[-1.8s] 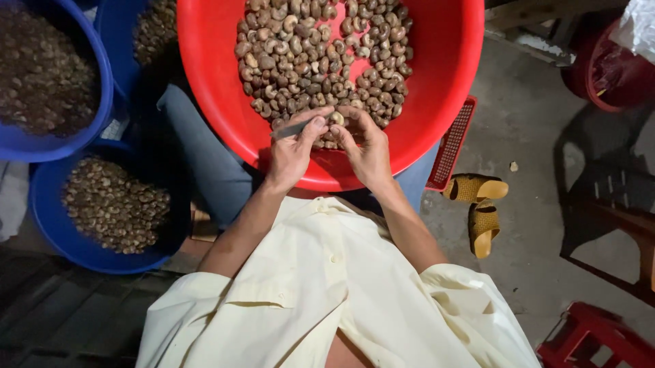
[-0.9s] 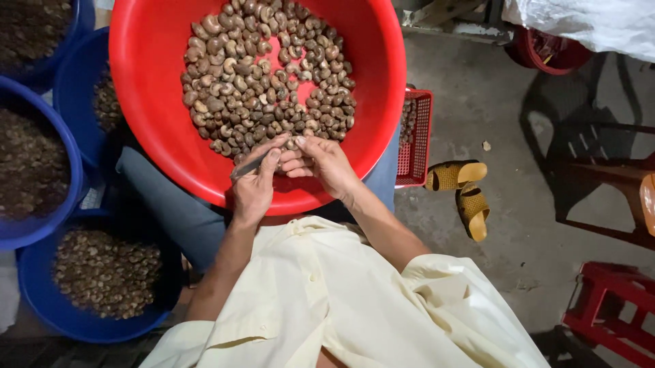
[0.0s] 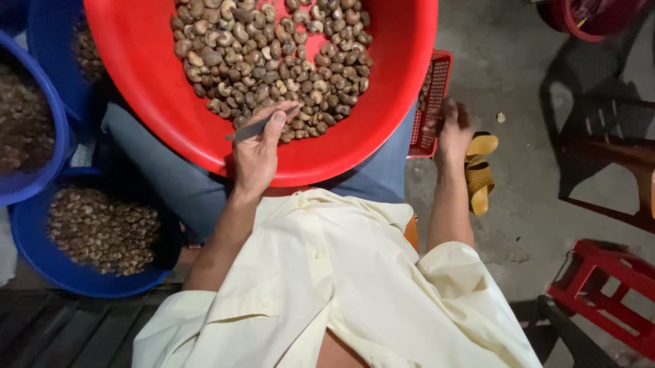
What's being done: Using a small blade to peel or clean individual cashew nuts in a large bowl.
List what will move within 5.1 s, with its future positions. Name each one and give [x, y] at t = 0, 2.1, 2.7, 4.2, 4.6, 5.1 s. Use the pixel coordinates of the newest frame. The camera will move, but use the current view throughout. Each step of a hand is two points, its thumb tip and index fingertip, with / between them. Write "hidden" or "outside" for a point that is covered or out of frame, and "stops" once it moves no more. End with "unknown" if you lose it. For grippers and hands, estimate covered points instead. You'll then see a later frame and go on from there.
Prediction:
small grey blade: [258, 128] [259, 122] [241, 124] [248, 121] [255, 123] [253, 122]
cashew nut: hidden hidden hidden [295, 93] [292, 108] [292, 110]
left hand: [280, 114]/[291, 105] [280, 112]/[290, 101] [256, 105]/[266, 93] [266, 108]/[276, 95] [275, 109]/[285, 97] [275, 110]/[285, 99]

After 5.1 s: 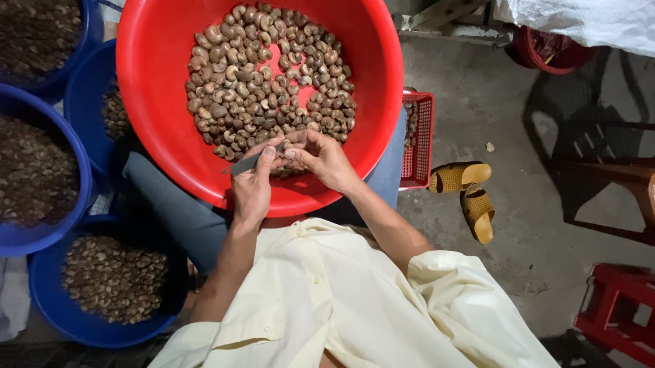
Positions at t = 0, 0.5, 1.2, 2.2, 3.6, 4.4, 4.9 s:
cashew nut: [286, 149] [287, 147] [288, 146] [286, 146] [289, 146] [301, 137] hidden
right hand: [282, 153]/[282, 138] [286, 151]/[285, 136] [290, 148]/[287, 139] [288, 150]/[286, 141] [290, 150]/[286, 146] [303, 143]/[299, 139] [425, 122]/[430, 128]

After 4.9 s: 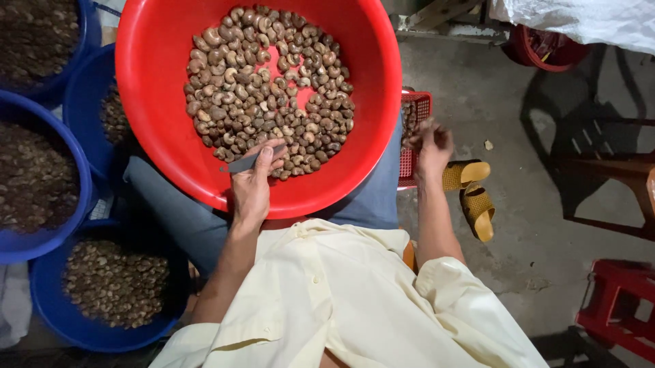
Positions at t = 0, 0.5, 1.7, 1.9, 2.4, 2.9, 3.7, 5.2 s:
cashew nut: hidden hidden [269, 139] [277, 141] [284, 138] [283, 137] [281, 136] [285, 146]
left hand: [268, 148]/[278, 141] [270, 148]/[278, 141] [249, 145]/[255, 132] [259, 145]/[266, 133] [258, 148]/[267, 136] [258, 148]/[266, 137] [252, 148]/[262, 136] [260, 149]/[269, 139]
right hand: [424, 120]/[429, 127] [427, 115]/[435, 111] [273, 150]/[276, 144] [277, 154]/[276, 144] [282, 144]/[278, 139] [285, 140]/[281, 134] [282, 139]/[285, 138] [286, 144]/[283, 132]

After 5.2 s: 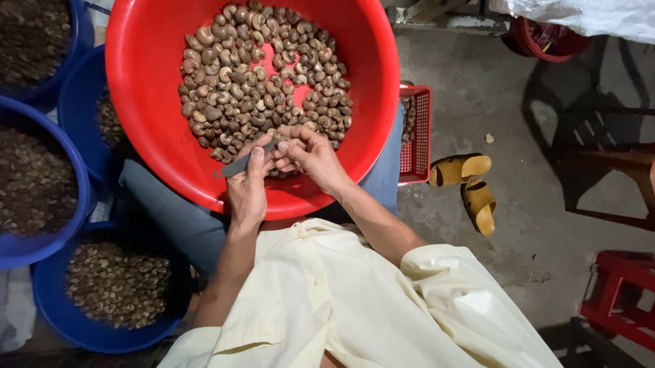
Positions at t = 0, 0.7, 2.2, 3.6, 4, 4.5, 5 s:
left hand: [256, 150]/[266, 139] [257, 149]/[268, 139] [262, 151]/[272, 140] [260, 149]/[270, 139] [253, 148]/[261, 136] [245, 148]/[251, 133] [247, 148]/[255, 133]
right hand: [283, 145]/[280, 132] [284, 143]/[276, 129] [286, 145]/[281, 136] [431, 116]/[437, 120] [386, 97]/[385, 87] [299, 120]/[296, 108] [293, 124]/[291, 118]

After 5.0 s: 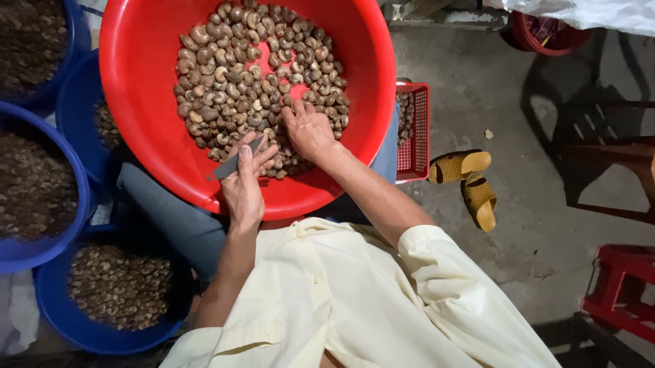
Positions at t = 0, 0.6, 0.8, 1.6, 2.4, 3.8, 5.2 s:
small grey blade: [234, 162] [236, 162] [235, 163] [238, 165] [237, 166] [247, 165] [248, 166]
left hand: [244, 149]/[253, 134] [246, 150]/[256, 136] [246, 150]/[254, 136] [253, 151]/[262, 138] [251, 151]/[258, 138] [263, 152]/[272, 141] [264, 151]/[273, 141]
right hand: [291, 124]/[289, 118] [293, 136]/[296, 130] [288, 139]/[293, 131] [277, 145]/[278, 141] [281, 145]/[278, 136] [282, 151]/[281, 133] [282, 152]/[286, 133]

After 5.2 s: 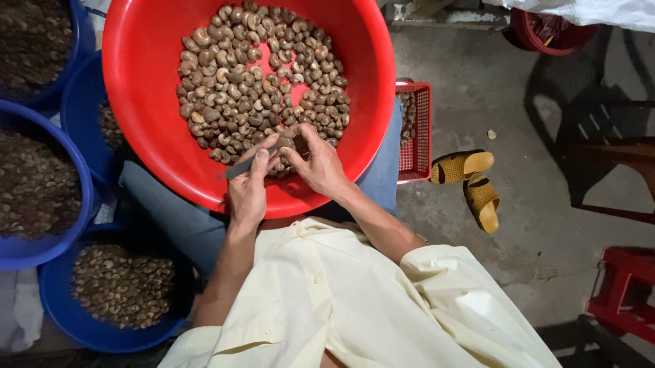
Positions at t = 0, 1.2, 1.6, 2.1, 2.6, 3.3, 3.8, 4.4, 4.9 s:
small grey blade: [247, 165] [243, 162] [247, 163] [247, 164] [248, 164] [242, 161] [223, 160] [213, 165] [226, 158]
cashew nut: [285, 143] [285, 143] [286, 146] [284, 146] [286, 148] [432, 114] hidden hidden hidden
left hand: [262, 150]/[272, 140] [259, 150]/[272, 140] [263, 152]/[272, 144] [264, 153]/[273, 143] [264, 152]/[272, 142] [254, 151]/[265, 139] [232, 149]/[246, 135] [219, 154]/[231, 137] [235, 147]/[244, 131]
right hand: [281, 151]/[285, 132] [285, 147]/[283, 135] [284, 152]/[284, 137] [281, 157]/[277, 137] [280, 153]/[276, 137] [425, 118]/[429, 108] [394, 101]/[396, 86] [269, 125]/[254, 115] [266, 138]/[264, 133]

